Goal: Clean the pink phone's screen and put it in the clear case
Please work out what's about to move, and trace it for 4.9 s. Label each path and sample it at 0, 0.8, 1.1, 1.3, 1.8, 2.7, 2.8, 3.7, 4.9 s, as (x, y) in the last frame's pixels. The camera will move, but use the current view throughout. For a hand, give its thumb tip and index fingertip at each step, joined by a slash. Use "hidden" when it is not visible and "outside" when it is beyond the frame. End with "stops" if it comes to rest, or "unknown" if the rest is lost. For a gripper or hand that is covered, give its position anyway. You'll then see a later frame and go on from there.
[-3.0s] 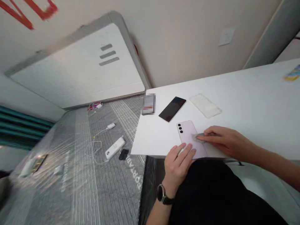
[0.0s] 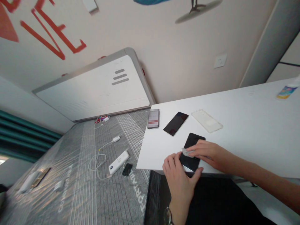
gray cleaning cloth: (187, 153) (185, 142) (189, 146) (194, 135) (194, 154) (196, 157) (197, 161) (193, 161) (192, 133)
left hand: (196, 167)/(181, 154) (197, 165)/(178, 149) (198, 166)/(177, 148) (198, 165)/(178, 149) (202, 167)/(178, 149) (200, 167)/(179, 149) (200, 167)/(179, 149) (198, 166)/(179, 149) (190, 167)/(180, 152)
right hand: (197, 151)/(190, 153) (196, 146)/(182, 148) (201, 148)/(189, 152) (203, 145)/(192, 147) (209, 152)/(193, 154) (211, 153)/(198, 154) (210, 152)/(197, 155) (205, 151)/(192, 153) (201, 137)/(191, 129)

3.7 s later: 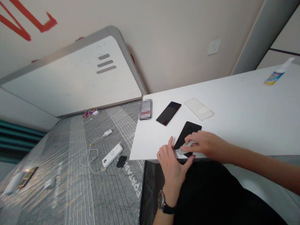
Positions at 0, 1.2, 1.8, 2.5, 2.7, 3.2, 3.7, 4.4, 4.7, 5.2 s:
pink smartphone: (187, 139) (183, 139) (182, 140) (182, 141) (182, 140) (182, 141) (184, 139) (186, 141) stops
gray cleaning cloth: (185, 149) (184, 122) (177, 136) (179, 129) (178, 134) (182, 123) (187, 127) (189, 127) (186, 147) (186, 141)
left hand: (190, 153)/(171, 138) (182, 155)/(172, 141) (180, 154)/(182, 153) (181, 154)/(182, 154) (180, 154)/(180, 151) (181, 154)/(180, 152) (184, 154)/(173, 143) (187, 154)/(175, 146) (189, 155)/(173, 146) (192, 155)/(172, 145)
right hand: (196, 138)/(183, 142) (193, 125)/(184, 118) (191, 130)/(179, 126) (188, 129)/(178, 128) (190, 130)/(178, 127) (190, 127)/(179, 123) (197, 129)/(186, 125) (199, 128)/(189, 125) (196, 147)/(183, 147) (198, 151)/(183, 146)

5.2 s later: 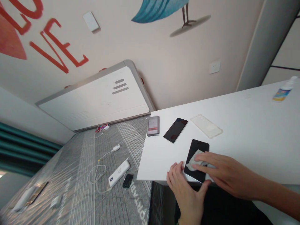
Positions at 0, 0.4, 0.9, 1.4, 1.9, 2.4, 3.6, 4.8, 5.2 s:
gray cleaning cloth: (197, 161) (197, 159) (199, 152) (201, 146) (202, 146) (195, 156) (199, 162) (198, 162) (203, 142)
right hand: (211, 172)/(193, 166) (209, 200)/(190, 169) (202, 181)/(189, 160) (202, 171)/(192, 154) (203, 176)/(192, 158) (197, 182)/(184, 161) (211, 197)/(191, 166) (209, 197)/(189, 167) (203, 178)/(190, 158)

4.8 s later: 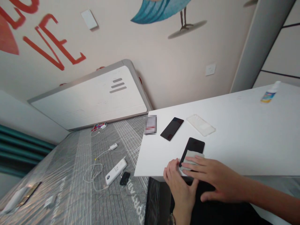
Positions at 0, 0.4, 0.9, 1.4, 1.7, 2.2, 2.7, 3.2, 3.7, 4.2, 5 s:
pink smartphone: (192, 157) (191, 157) (192, 157) (193, 158) (192, 157) (192, 156) (191, 160) (192, 158) (172, 162) (194, 163) (202, 168)
gray cleaning cloth: (192, 159) (196, 141) (192, 155) (192, 161) (199, 152) (196, 143) (218, 117) (233, 115) stops
clear phone case: (201, 125) (201, 125) (201, 125) (201, 125) (201, 125) (201, 125) (201, 125) (201, 128) (205, 144) (205, 145) (209, 160)
left hand: (195, 173)/(177, 161) (196, 173)/(176, 161) (197, 174)/(177, 161) (194, 172)/(178, 161) (196, 172)/(179, 161) (195, 172)/(178, 162) (189, 172)/(176, 162) (191, 169)/(180, 153) (170, 170)/(160, 156) (190, 172)/(179, 154) (196, 180)/(189, 159)
right hand: (201, 191)/(184, 164) (196, 173)/(185, 156) (199, 182)/(184, 160) (201, 186)/(184, 167) (208, 177)/(192, 161) (199, 161)/(185, 157) (229, 118)/(215, 117) (215, 137)/(205, 136) (216, 162)/(210, 161) (219, 131)/(211, 126) (217, 165)/(211, 146)

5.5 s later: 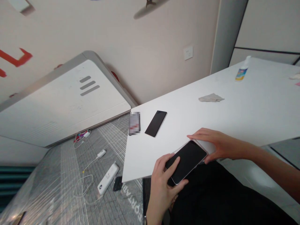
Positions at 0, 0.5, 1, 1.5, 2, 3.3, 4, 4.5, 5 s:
pink smartphone: (186, 162) (186, 163) (187, 159) (185, 167) (187, 168) (182, 155) (184, 148) (183, 149) (181, 149)
gray cleaning cloth: (211, 98) (211, 98) (211, 98) (211, 98) (211, 98) (211, 98) (185, 143) (182, 150) (185, 134)
clear phone case: (190, 157) (189, 161) (188, 159) (184, 170) (186, 170) (182, 155) (184, 148) (184, 149) (182, 150)
left hand: (184, 178)/(181, 158) (185, 180)/(185, 160) (185, 180)/(173, 156) (199, 194)/(162, 153) (175, 163)/(180, 183) (181, 164)/(170, 151) (188, 160)/(167, 150) stops
right hand: (205, 166)/(187, 137) (207, 169)/(187, 138) (205, 163)/(187, 137) (186, 163)/(169, 153) (189, 164)/(173, 155) (186, 167)/(171, 144) (201, 149)/(178, 149) (193, 161)/(174, 154) (188, 163)/(177, 145)

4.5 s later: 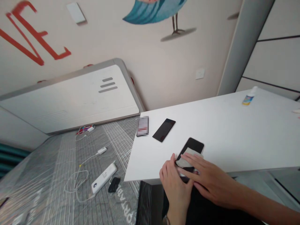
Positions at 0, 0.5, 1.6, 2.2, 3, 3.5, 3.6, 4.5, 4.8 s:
gray cleaning cloth: (187, 158) (193, 143) (190, 142) (186, 158) (188, 155) (191, 141) (183, 159) (195, 149) (198, 146)
left hand: (189, 168)/(173, 155) (192, 168)/(172, 154) (195, 169)/(172, 155) stops
right hand: (197, 170)/(180, 160) (193, 172)/(184, 151) (189, 177)/(179, 152) (191, 185)/(178, 157) (197, 191)/(182, 155) (190, 174)/(181, 147) (193, 189)/(178, 155) (201, 181)/(188, 159) (204, 177)/(190, 159)

